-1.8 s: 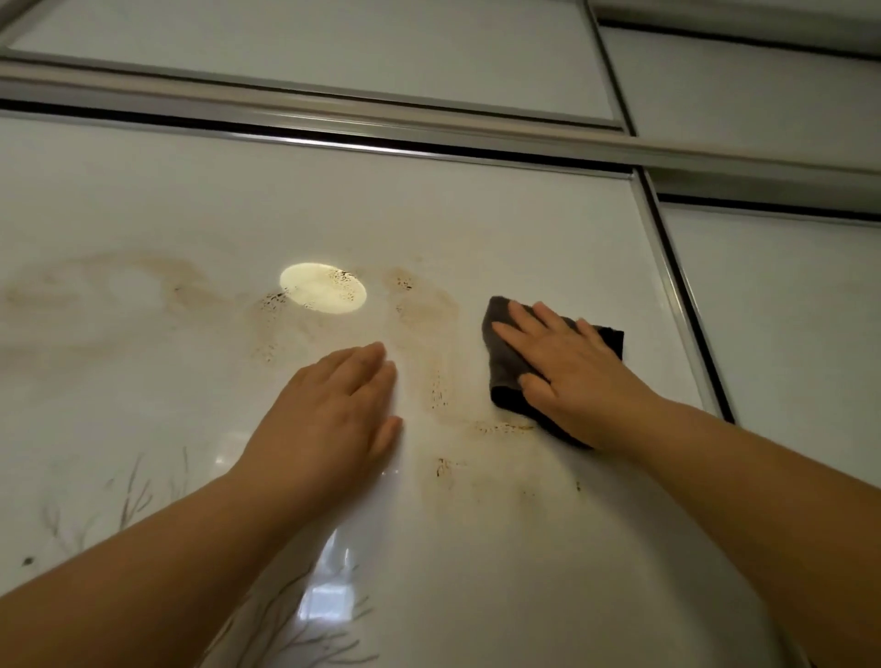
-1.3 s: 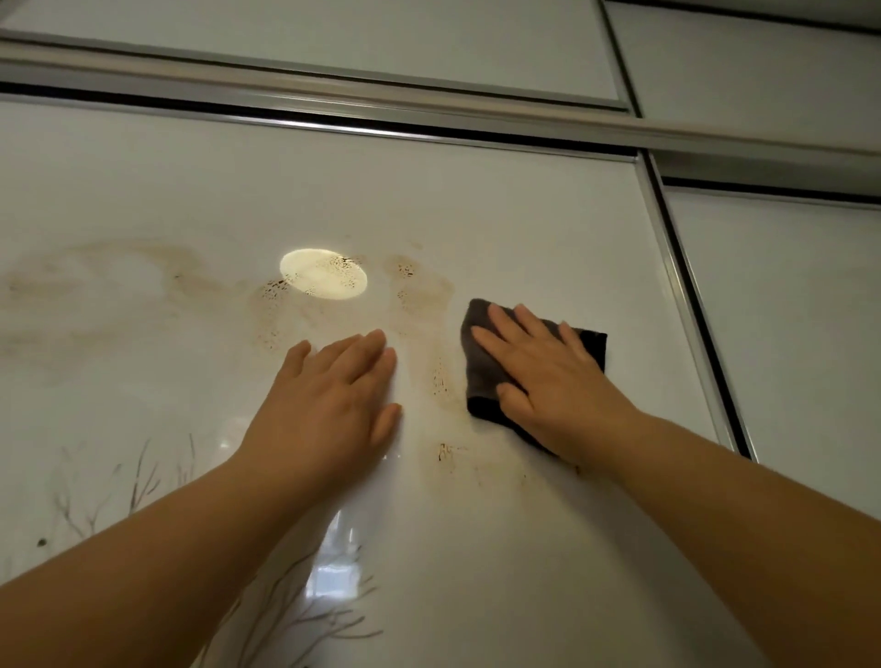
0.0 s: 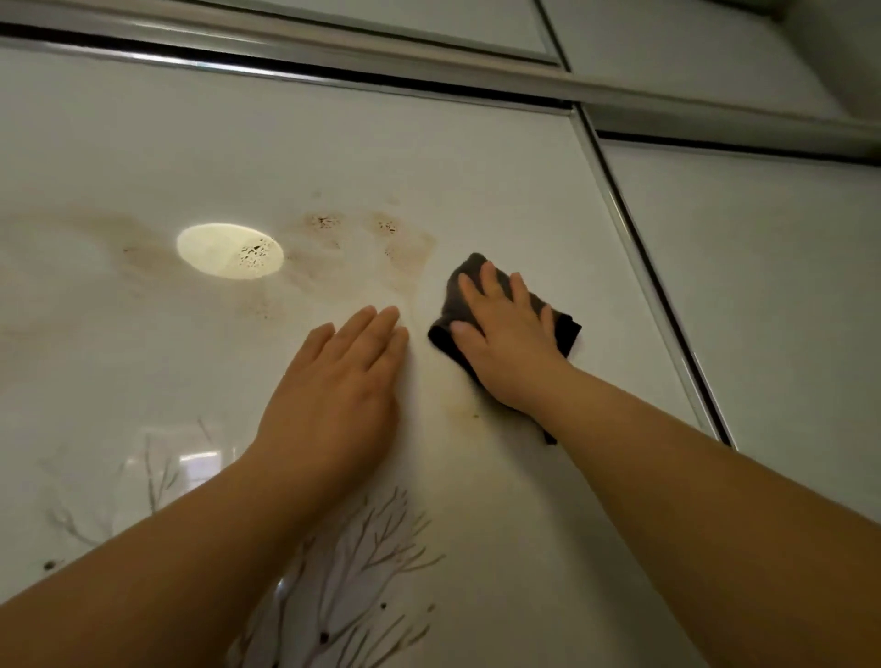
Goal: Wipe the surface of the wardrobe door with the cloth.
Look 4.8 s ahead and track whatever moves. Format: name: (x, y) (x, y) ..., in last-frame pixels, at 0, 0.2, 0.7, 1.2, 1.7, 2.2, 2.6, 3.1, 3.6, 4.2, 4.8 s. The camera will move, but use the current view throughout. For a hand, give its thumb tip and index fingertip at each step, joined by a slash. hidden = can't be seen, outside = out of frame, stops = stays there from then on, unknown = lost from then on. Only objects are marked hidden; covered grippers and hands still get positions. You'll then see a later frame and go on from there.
dark gray folded cloth: (501, 326) (486, 392) (481, 391) (506, 386) (533, 377) (572, 332) (616, 359) (625, 361) (589, 336) (490, 272) (375, 263)
left hand: (389, 369)/(406, 307) (400, 391)/(405, 332) (391, 402)/(383, 361) (394, 395)/(380, 361) (469, 395)/(455, 347) (455, 403)/(447, 363) (457, 408)/(450, 365) (458, 408)/(449, 364) (445, 390)/(435, 354) (293, 406)/(285, 350) (251, 428)/(246, 377)
right hand: (456, 319)/(461, 272) (438, 415)/(432, 343) (423, 419)/(408, 351) (456, 409)/(435, 348) (488, 392)/(468, 334) (526, 327)/(523, 278) (577, 361)/(564, 316) (589, 364)/(571, 318) (552, 338)/(533, 296) (446, 261)/(438, 219) (328, 256)/(318, 208)

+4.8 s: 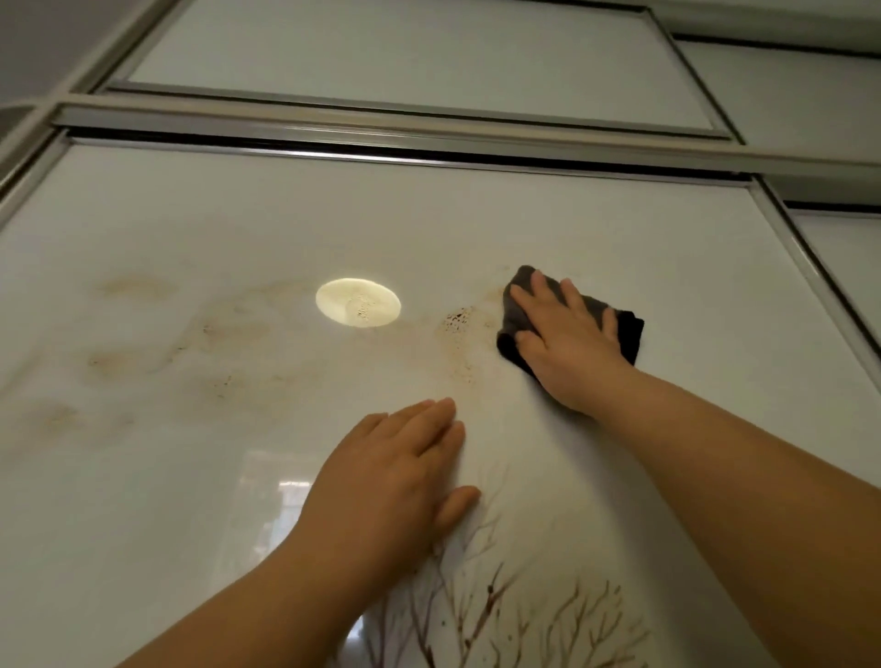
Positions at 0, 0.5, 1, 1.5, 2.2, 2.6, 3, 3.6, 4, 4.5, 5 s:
dark gray folded cloth: (567, 335) (585, 341) (538, 335) (486, 372) (510, 373) (394, 461) (357, 304) (269, 326) (328, 300) (259, 320) (115, 346)
left hand: (472, 492)/(453, 436) (449, 472)/(452, 431) (381, 452)/(367, 391) (370, 451)/(336, 374) (352, 461)/(319, 397) (305, 440)/(299, 396) (144, 475)/(143, 418) (95, 432)/(100, 381) (38, 416)/(48, 321) outside outside
right hand: (523, 325)/(513, 281) (539, 330)/(530, 286) (492, 335)/(472, 289) (448, 377)/(422, 327) (457, 374)/(456, 319) (342, 488)/(332, 412) (307, 297)/(313, 254) (228, 327)/(217, 277) (286, 291)/(283, 248) (220, 318)/(207, 271) (82, 351)/(62, 304)

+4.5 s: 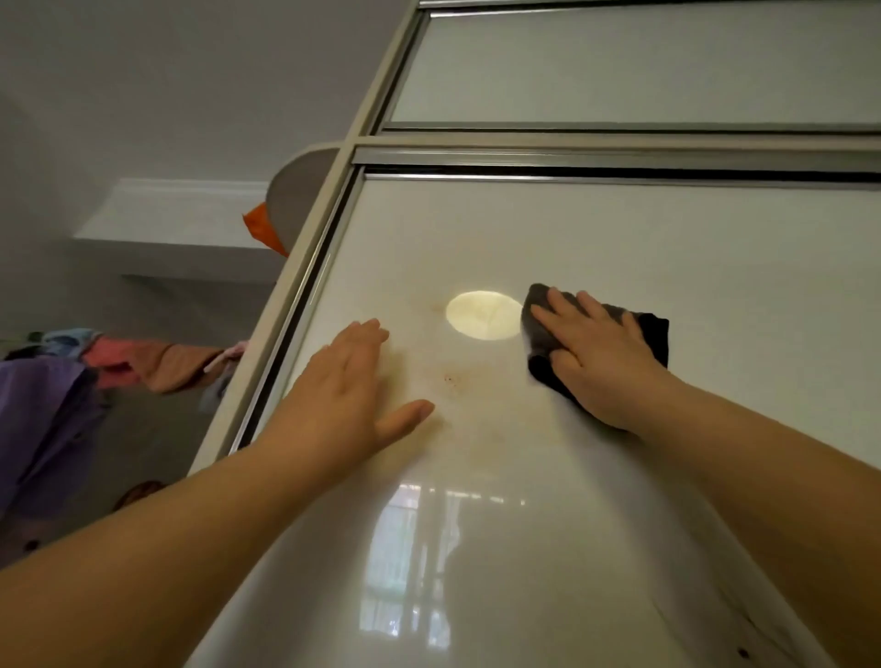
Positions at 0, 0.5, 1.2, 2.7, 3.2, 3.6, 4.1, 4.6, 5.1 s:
dark gray folded cloth: (593, 348) (478, 368) (486, 386) (580, 478) (576, 492) (647, 403) (740, 433) (854, 476) outside
left hand: (431, 409)/(389, 318) (400, 423)/(371, 326) (343, 377)/(364, 329) (409, 423)/(421, 359) (419, 429)/(424, 368) (451, 423)/(456, 360) (569, 432)/(572, 355) (595, 441)/(588, 375) (670, 479)/(664, 394)
right hand: (556, 345)/(532, 298) (452, 371)/(420, 327) (471, 396)/(432, 350) (545, 505)/(516, 432) (533, 523)/(503, 443) (586, 403)/(578, 345) (678, 434)/(653, 373) (796, 478)/(752, 407) outside/(840, 476)

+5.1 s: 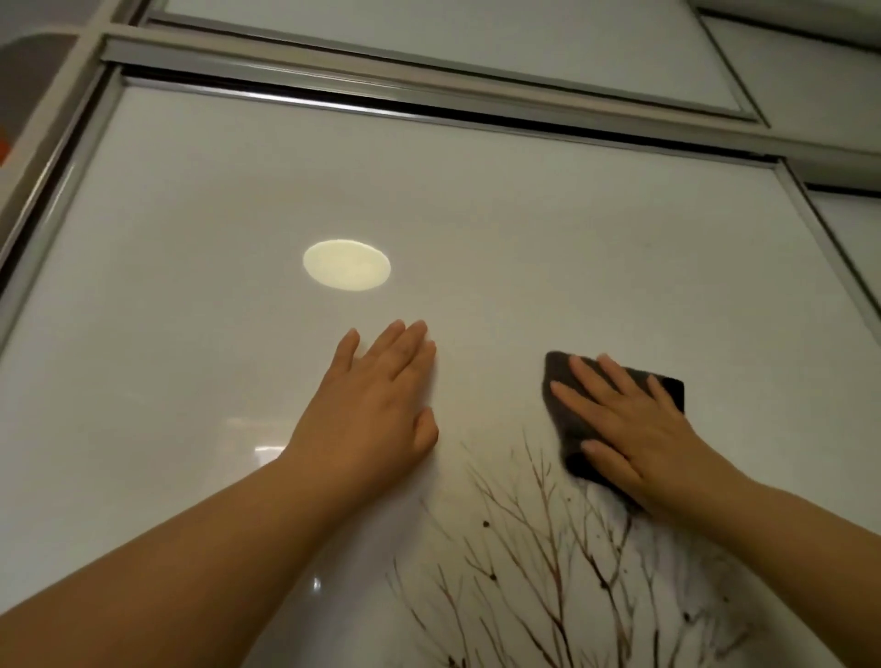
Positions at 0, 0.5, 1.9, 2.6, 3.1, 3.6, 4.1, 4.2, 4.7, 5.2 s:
dark gray folded cloth: (614, 419) (615, 457) (805, 392) (768, 360) (860, 364) outside outside outside outside outside
left hand: (430, 397)/(435, 323) (515, 408)/(508, 330) (672, 402)/(637, 343) (682, 399)/(654, 333) (770, 387)/(731, 336) (814, 398)/(770, 348) (834, 411)/(781, 353) (826, 409)/(774, 353) (806, 415)/(779, 362) outside/(848, 465)
right hand: (584, 440)/(560, 378) (590, 483)/(554, 418) (762, 402)/(743, 350) (719, 359)/(707, 313) (815, 370)/(803, 325) outside/(848, 373) outside/(840, 396) outside/(849, 431) (878, 435)/(844, 384) outside

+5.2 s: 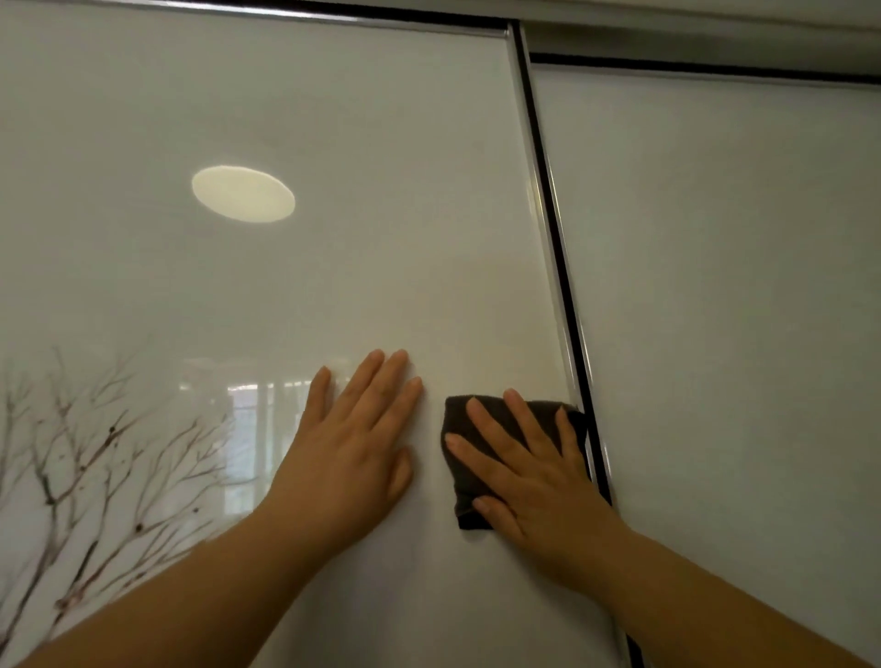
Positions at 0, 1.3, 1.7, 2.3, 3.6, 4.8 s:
dark gray folded cloth: (513, 460) (438, 392) (482, 410) (515, 483) (553, 318) (618, 325)
left hand: (406, 446)/(413, 378) (324, 404)/(346, 334) (330, 424)/(356, 354) (386, 400)/(418, 336) (494, 344)/(504, 294) (569, 316)/(566, 268)
right hand: (475, 496)/(453, 431) (377, 417)/(363, 353) (453, 442)/(421, 396) (479, 527)/(450, 456) (545, 344)/(532, 297) (587, 347)/(566, 305)

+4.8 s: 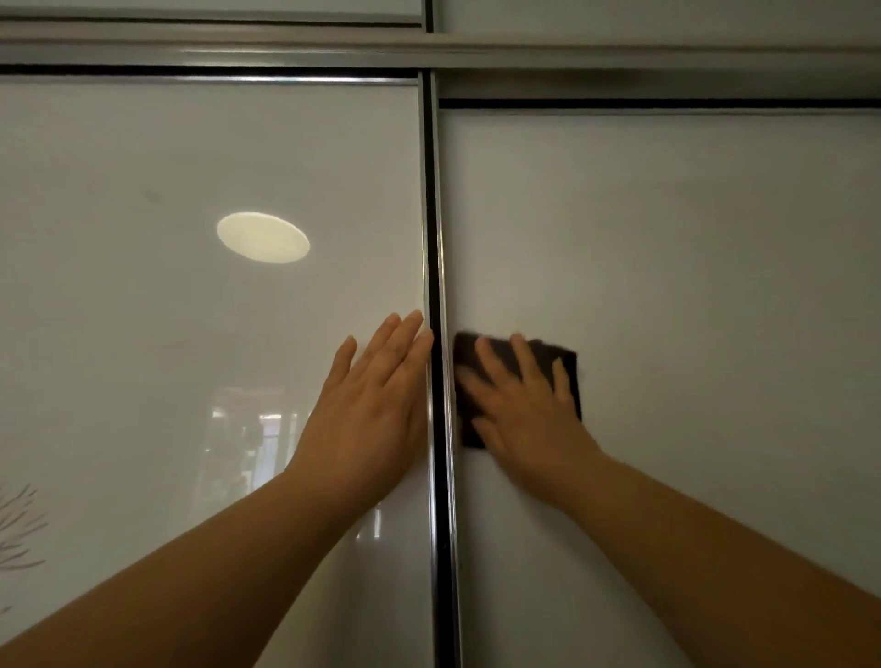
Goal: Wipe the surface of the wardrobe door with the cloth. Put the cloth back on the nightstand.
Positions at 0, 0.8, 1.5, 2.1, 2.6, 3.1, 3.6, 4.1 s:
dark gray folded cloth: (516, 391) (598, 419) (748, 377) outside outside hidden hidden hidden
left hand: (415, 386)/(426, 329) (535, 407)/(542, 345) (661, 407)/(647, 356) (808, 513)/(783, 450) outside outside unknown
right hand: (476, 417)/(459, 366) (580, 443)/(545, 397) (723, 393)/(695, 340) outside/(865, 472) outside unknown

